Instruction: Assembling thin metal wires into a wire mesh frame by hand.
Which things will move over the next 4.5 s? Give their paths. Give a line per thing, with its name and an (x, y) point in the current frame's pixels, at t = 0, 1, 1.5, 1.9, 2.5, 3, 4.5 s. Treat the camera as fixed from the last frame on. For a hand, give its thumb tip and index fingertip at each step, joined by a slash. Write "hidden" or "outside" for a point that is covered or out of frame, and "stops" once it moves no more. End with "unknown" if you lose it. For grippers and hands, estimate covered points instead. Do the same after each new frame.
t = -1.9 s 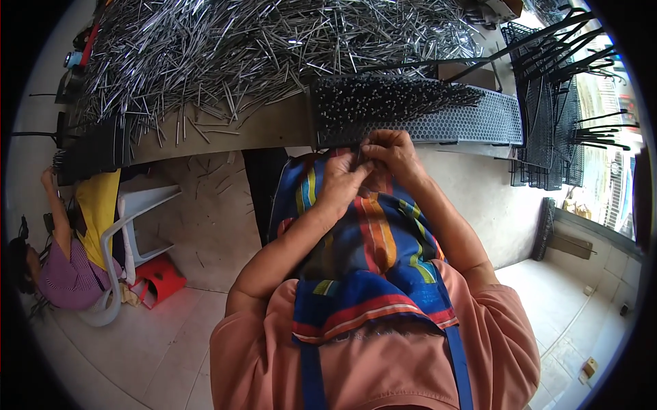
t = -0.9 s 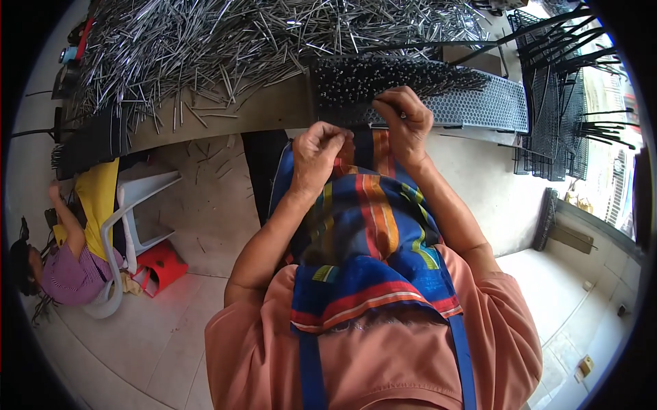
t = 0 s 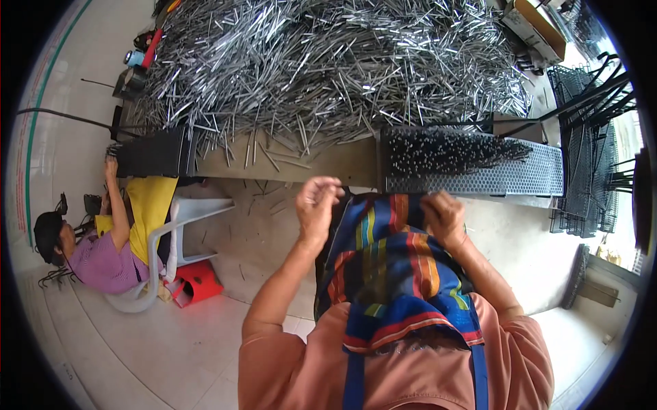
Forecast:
bundle of thin metal rods: hidden hidden (314, 31) (300, 23) (364, 32) (348, 54) (412, 237)
left hand: (332, 185)/(333, 182) (330, 47)/(326, 36) (320, 43)/(314, 35) (306, 12)/(303, 8) (384, 35)/(371, 27) (355, 44)/(348, 42) (411, 198)/(436, 244)
right hand: (426, 206)/(427, 203) (410, 226)/(412, 209) (414, 220)/(413, 203) (426, 203)/(422, 192) (386, 36)/(372, 38) (412, 49)/(421, 48) (419, 228)/(419, 216)

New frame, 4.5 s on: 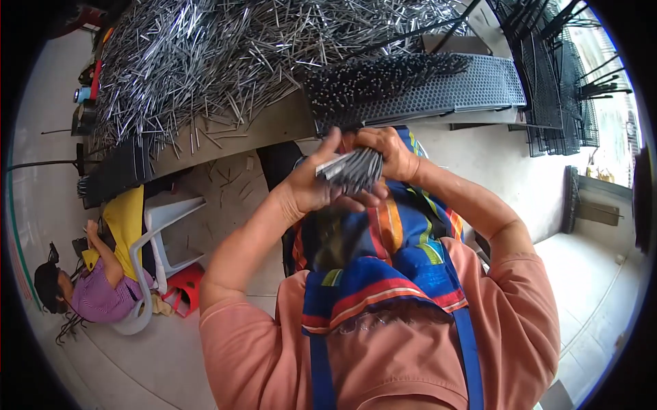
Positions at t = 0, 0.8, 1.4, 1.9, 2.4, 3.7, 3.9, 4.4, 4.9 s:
bundle of thin metal rods: (351, 170) (347, 137) (307, 145) (311, 157) (305, 150) (347, 170) (329, 164) (325, 162) (328, 158)
perforated metal mesh frame: (417, 89) (417, 89) (417, 89) (417, 89) (414, 102) (397, 95) stops
thin metal rod: hidden hidden hidden hidden hidden (367, 167) (369, 148) (342, 106) (331, 107)
left hand: (332, 127)/(378, 170) (354, 167)/(348, 142) (318, 131)/(311, 125) (331, 153)/(326, 138) (319, 142)/(318, 141) (362, 178)/(359, 159) (348, 171)/(345, 158) (343, 169)/(340, 158) (345, 163)/(342, 150)
right hand: (361, 161)/(356, 148) (348, 181)/(340, 166) (363, 137)/(339, 166) (388, 120)/(377, 131) (512, 96)/(525, 100) (362, 158)/(367, 161) (367, 140)/(369, 142) (344, 107)/(343, 100) (336, 104)/(336, 99)

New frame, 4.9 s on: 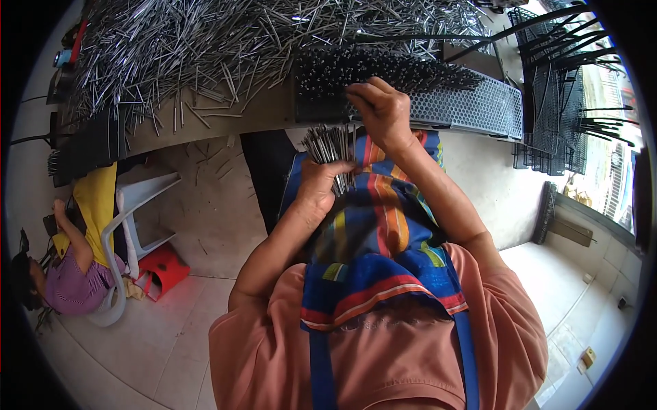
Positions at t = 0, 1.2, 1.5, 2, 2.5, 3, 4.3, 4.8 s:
bundle of thin metal rods: (333, 155) (338, 165) (340, 159) (342, 152) (340, 153) (340, 145) (346, 163) (342, 161)
thin metal rod: hidden (392, 105) (375, 98) (362, 98) hidden hidden hidden hidden
thin metal rod: hidden hidden hidden hidden (377, 143) (381, 96) hidden hidden
left hand: (351, 163)/(349, 148) (354, 169)/(352, 161) (358, 170)/(356, 159) (359, 164)/(358, 147) (360, 163)/(359, 148) (359, 154)/(358, 144) (365, 174)/(364, 162) (360, 168)/(359, 155)
right hand: (353, 98)/(355, 93) (385, 110)/(386, 110) (380, 95)/(382, 90) (367, 93)/(368, 88) (376, 126)/(380, 130) (386, 90)/(389, 86) (404, 99)/(406, 95) (392, 101)/(392, 94)

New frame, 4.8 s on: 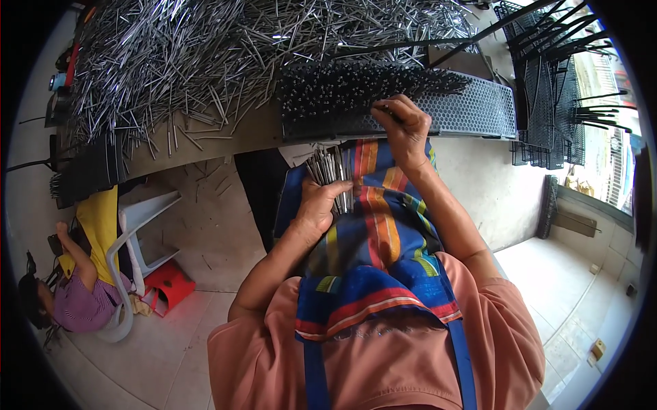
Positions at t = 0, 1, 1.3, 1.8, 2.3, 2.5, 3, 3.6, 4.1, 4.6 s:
bundle of thin metal rods: (332, 176) (334, 167) (334, 166) (336, 170) (334, 176) (334, 174) (334, 173) (296, 183) stops
thin metal rod: (382, 110) (361, 112) hidden hidden hidden hidden hidden hidden hidden hidden
thin metal rod: hidden hidden hidden (365, 170) (394, 118) (382, 117) hidden hidden hidden hidden
left hand: (350, 182)/(349, 169) (353, 178)/(350, 160) (353, 179)/(349, 156) (356, 181)/(350, 160) (352, 187)/(352, 178) (351, 185)/(352, 176) (350, 181)/(351, 165) (316, 186)/(314, 178) (316, 183)/(313, 170) (316, 182)/(313, 170)
right hand: (378, 113)/(377, 106) (369, 109)/(368, 101) (372, 108)/(370, 97) (366, 152)/(369, 154) (395, 116)/(396, 110) (388, 117)/(388, 112) (375, 138)/(376, 133) (312, 126)/(308, 118) (306, 138)/(301, 130) (308, 124)/(303, 117)

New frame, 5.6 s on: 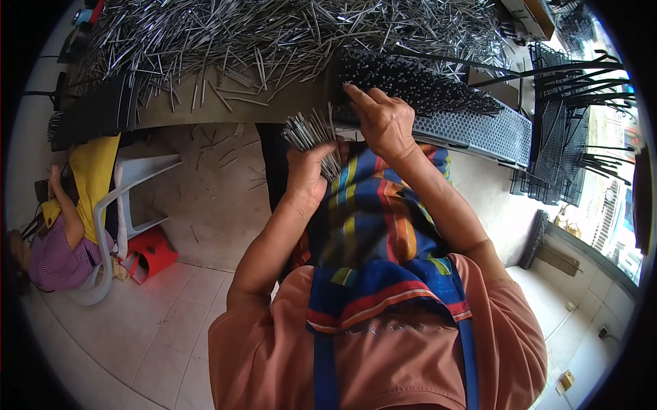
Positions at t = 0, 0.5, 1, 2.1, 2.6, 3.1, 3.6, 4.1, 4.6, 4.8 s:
bundle of thin metal rods: (315, 140) (340, 159) (336, 162) (340, 165) (344, 163) (341, 166) (346, 169) (353, 164) (350, 167) (357, 162)
thin metal rod: hidden (367, 161) (378, 106) hidden hidden hidden hidden hidden hidden hidden
thin metal rod: hidden hidden hidden hidden hidden hidden hidden (380, 164) (400, 112) (386, 111)
left hand: (335, 143)/(332, 129) (362, 166)/(362, 152) (357, 167)/(356, 161) (359, 174)/(359, 164) (363, 170)/(361, 159) (361, 171)/(360, 160) (364, 177)/(363, 164) (375, 171)/(376, 156) (372, 174)/(371, 164) (374, 168)/(373, 157)
right hand: (357, 104)/(349, 87) (366, 140)/(366, 140) (383, 104)/(382, 98) (392, 110)/(391, 103) (367, 107)/(368, 101) (393, 111)/(394, 109) (380, 106)/(382, 103) (377, 152)/(381, 156) (403, 113)/(405, 107) (393, 112)/(394, 104)

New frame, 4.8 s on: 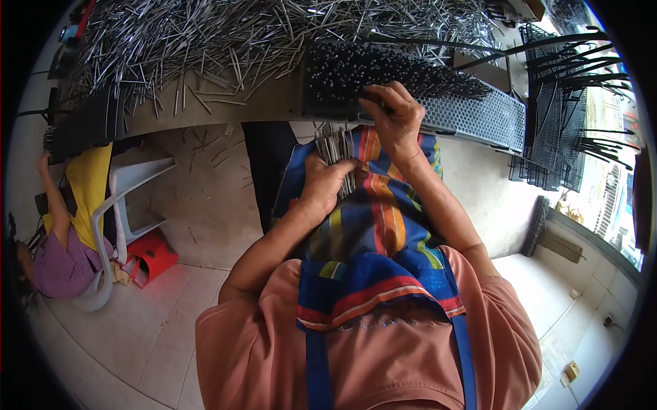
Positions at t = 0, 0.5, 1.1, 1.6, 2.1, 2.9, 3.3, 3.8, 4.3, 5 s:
thin metal rod: hidden hidden (361, 165) (399, 101) (379, 102) hidden hidden hidden hidden hidden
left hand: (354, 160)/(354, 148) (351, 168)/(350, 156) (357, 164)/(359, 152) (356, 171)/(356, 159) (363, 165)/(361, 152) (358, 164)/(360, 154) (367, 163)/(365, 147) (363, 172)/(361, 155) (361, 168)/(361, 150) (348, 164)/(350, 151)
right hand: (369, 101)/(370, 93) (373, 108)/(370, 98) (363, 151)/(364, 154) (401, 103)/(403, 101) (386, 100)/(387, 95) (388, 94)/(390, 90) (379, 128)/(378, 117) (415, 102)/(417, 102) (397, 104)/(398, 99) (367, 138)/(368, 140)

